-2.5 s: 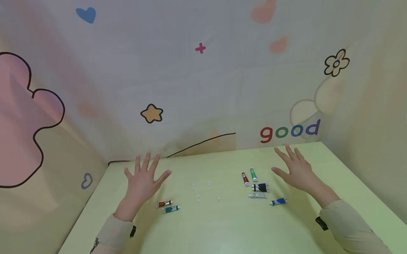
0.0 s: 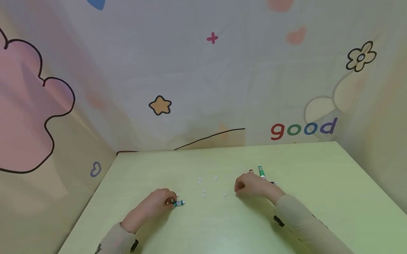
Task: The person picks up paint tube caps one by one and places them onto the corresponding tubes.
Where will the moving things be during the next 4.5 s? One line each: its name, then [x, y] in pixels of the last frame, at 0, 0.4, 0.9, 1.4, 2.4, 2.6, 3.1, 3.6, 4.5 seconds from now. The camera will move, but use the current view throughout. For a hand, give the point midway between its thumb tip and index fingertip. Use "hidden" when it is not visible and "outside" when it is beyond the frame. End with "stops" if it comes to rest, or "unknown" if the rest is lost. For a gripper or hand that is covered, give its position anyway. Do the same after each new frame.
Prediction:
teal green paint tube: [177, 204] [180, 204] [185, 195] [185, 179] [204, 176] [206, 178] [209, 179] [210, 180] [210, 183]
small white cap: hidden hidden hidden [234, 166] [227, 171] [224, 174] [225, 175] [223, 178] [223, 181]
left hand: [179, 200] [182, 201] [188, 194] [189, 180] [206, 175] [207, 177] [209, 177] [210, 179] [211, 180]
right hand: [236, 189] [239, 189] [239, 181] [235, 165] [227, 169] [225, 171] [226, 172] [223, 177] [223, 178]

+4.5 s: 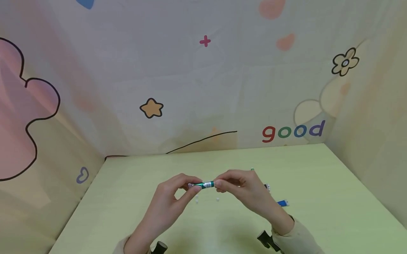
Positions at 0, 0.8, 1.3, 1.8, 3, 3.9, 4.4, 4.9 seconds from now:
right hand: [216, 180] [215, 181] [214, 182] [215, 182] [215, 185] [213, 188] [217, 184] [219, 187]

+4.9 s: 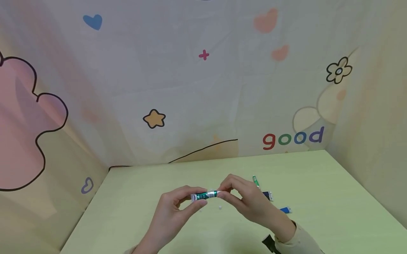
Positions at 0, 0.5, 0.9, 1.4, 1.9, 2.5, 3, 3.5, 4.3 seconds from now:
teal green paint tube: [205, 195] [206, 196] [205, 194] [203, 195] [204, 196] [213, 209] [224, 217] stops
small white cap: [219, 193] [219, 192] [219, 191] [218, 193] [217, 195] [225, 208] [234, 216] [236, 215] [233, 217]
left hand: [209, 192] [211, 194] [209, 192] [208, 192] [209, 193] [210, 204] [219, 213] stops
right hand: [220, 191] [219, 190] [218, 188] [217, 192] [218, 194] [224, 206] [233, 212] stops

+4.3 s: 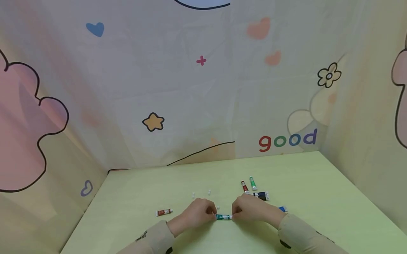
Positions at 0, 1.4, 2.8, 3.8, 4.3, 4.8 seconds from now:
left hand: [218, 211] [180, 192] [168, 208] stops
right hand: [233, 212] [238, 195] [224, 191] [218, 204] stops

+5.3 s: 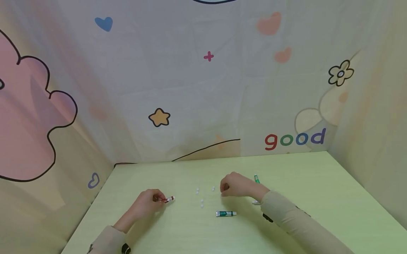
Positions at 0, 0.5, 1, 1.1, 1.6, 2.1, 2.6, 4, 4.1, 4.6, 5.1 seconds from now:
reddish brown paint tube: [169, 200] [166, 163] [167, 149] [170, 150] [183, 158] [194, 166] [206, 172] [208, 176] stops
small white cap: hidden hidden [238, 149] [240, 148] [246, 154] [237, 165] [227, 172] [221, 175] stops
left hand: [170, 197] [169, 163] [167, 148] [169, 148] [179, 156] [189, 163] [200, 168] [202, 170] stops
right hand: [223, 190] [230, 168] [238, 148] [240, 147] [246, 153] [237, 163] [228, 171] [225, 175] stops

